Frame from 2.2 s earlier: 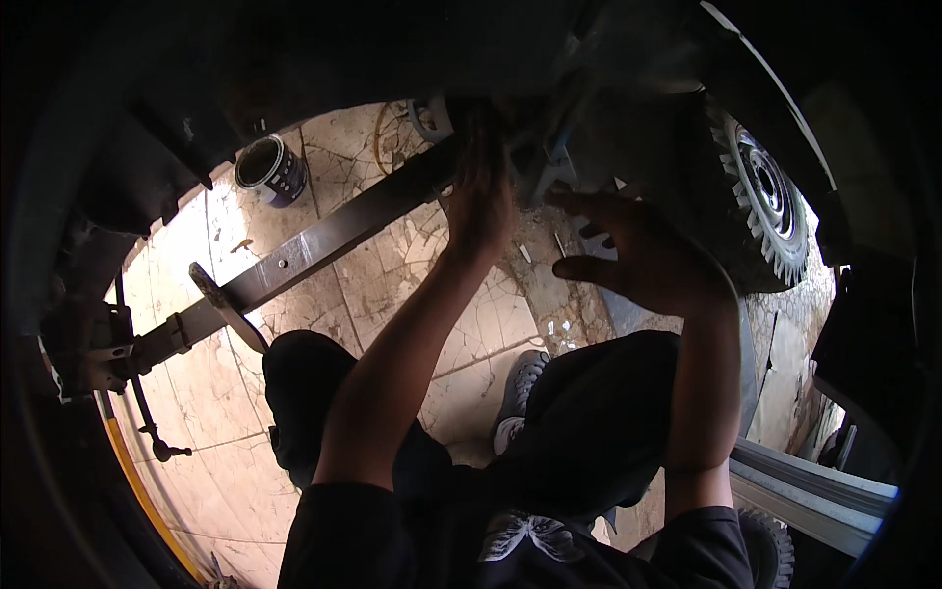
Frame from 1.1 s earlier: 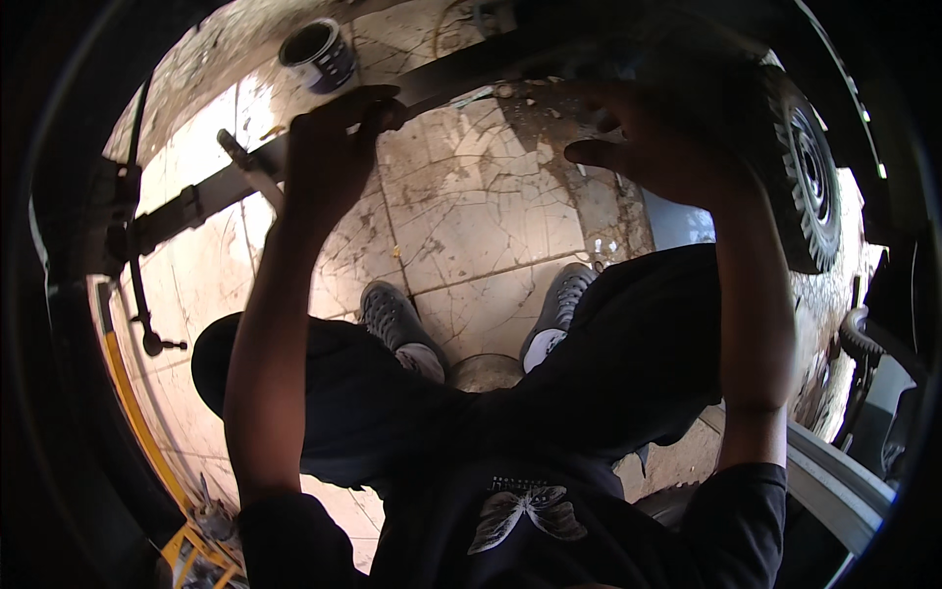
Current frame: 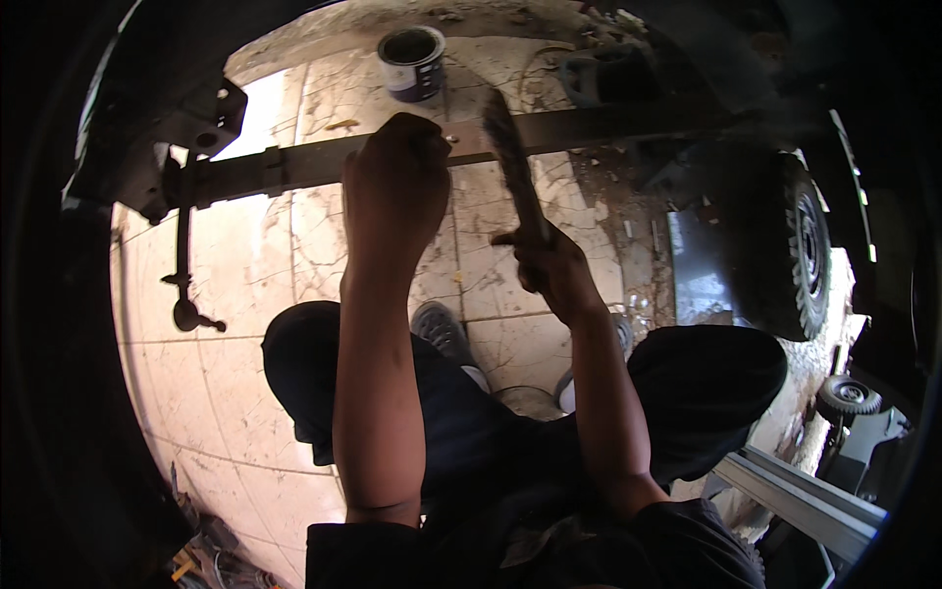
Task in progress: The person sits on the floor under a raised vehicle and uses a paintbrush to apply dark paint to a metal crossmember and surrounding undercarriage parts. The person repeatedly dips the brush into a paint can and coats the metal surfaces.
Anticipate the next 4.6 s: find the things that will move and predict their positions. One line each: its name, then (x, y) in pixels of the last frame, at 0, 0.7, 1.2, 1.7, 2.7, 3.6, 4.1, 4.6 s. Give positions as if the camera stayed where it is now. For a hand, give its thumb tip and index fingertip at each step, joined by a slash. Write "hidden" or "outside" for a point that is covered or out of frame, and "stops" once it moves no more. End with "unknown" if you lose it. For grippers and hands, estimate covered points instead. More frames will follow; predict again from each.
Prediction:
wooden-handled brush: (517, 169) (694, 120) (686, 126) (696, 137) (683, 106) (676, 106) (687, 106) (682, 111)
left hand: (434, 139)/(434, 138) (645, 170)/(643, 172) (628, 157)/(627, 160) (627, 155)/(630, 160) (631, 150)/(637, 151) (626, 149)/(629, 151) (629, 155)/(632, 158) (614, 141)/(617, 145)
right hand: (516, 240)/(509, 226) (694, 158)/(692, 117) (690, 189)/(694, 144) (698, 195)/(706, 154) (683, 135)/(684, 98) (693, 176)/(692, 126) (690, 144)/(695, 105) (687, 154)/(694, 118)

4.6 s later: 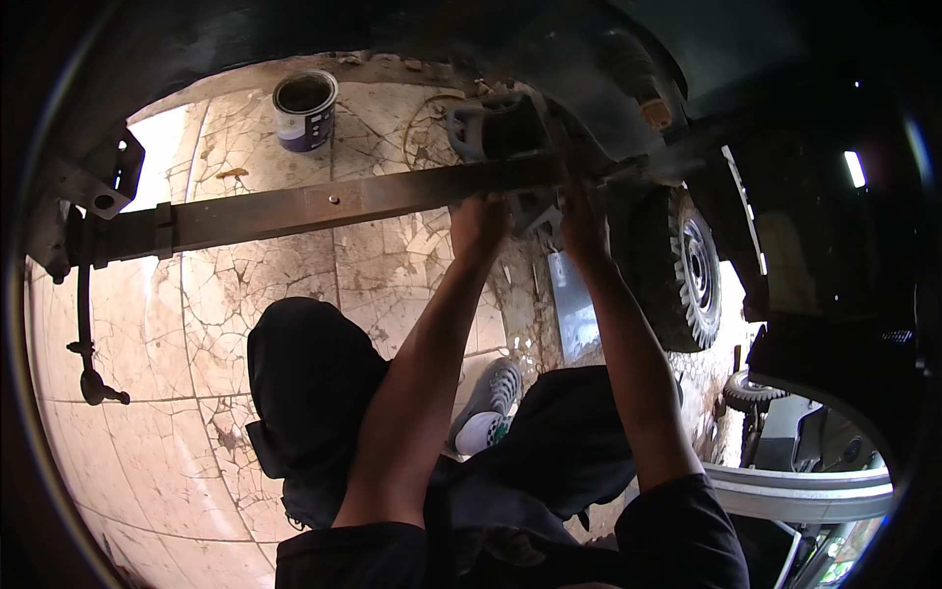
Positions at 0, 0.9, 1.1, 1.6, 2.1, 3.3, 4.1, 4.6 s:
wooden-handled brush: (564, 162) (561, 163) (566, 199) (543, 169) (530, 192) (547, 154) (537, 179) (535, 153)
left hand: (493, 195)/(496, 198) (491, 195)/(493, 203) (484, 191)/(487, 201) (473, 187)/(484, 199) (478, 186)/(491, 192) (475, 199)/(486, 205) (487, 197)/(497, 209) (485, 203)/(493, 213)
right hand: (566, 202)/(575, 167) (563, 211)/(574, 173) (560, 235)/(578, 198) (544, 213)/(561, 170) (543, 220)/(546, 234) (544, 179)/(555, 183) (543, 205)/(555, 208) (535, 169)/(550, 175)

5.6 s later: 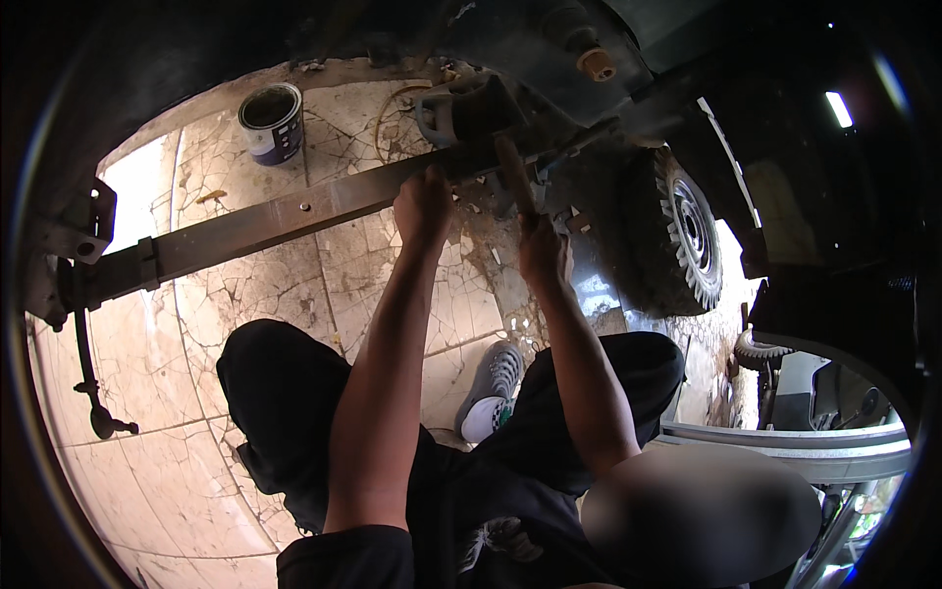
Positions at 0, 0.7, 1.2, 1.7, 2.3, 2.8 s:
wooden-handled brush: (520, 187) (519, 188) (510, 158) (507, 131) (508, 143) (510, 165)
left hand: (431, 169)/(439, 186) (435, 176)/(445, 191) (455, 185)/(454, 193) (466, 195)/(461, 203) (481, 210)/(473, 221) (476, 210)/(470, 219)
right hand: (522, 214)/(538, 213) (522, 214)/(536, 222) (515, 183)/(529, 191) (509, 153)/(524, 162) (514, 163)/(530, 174) (516, 190)/(530, 197)

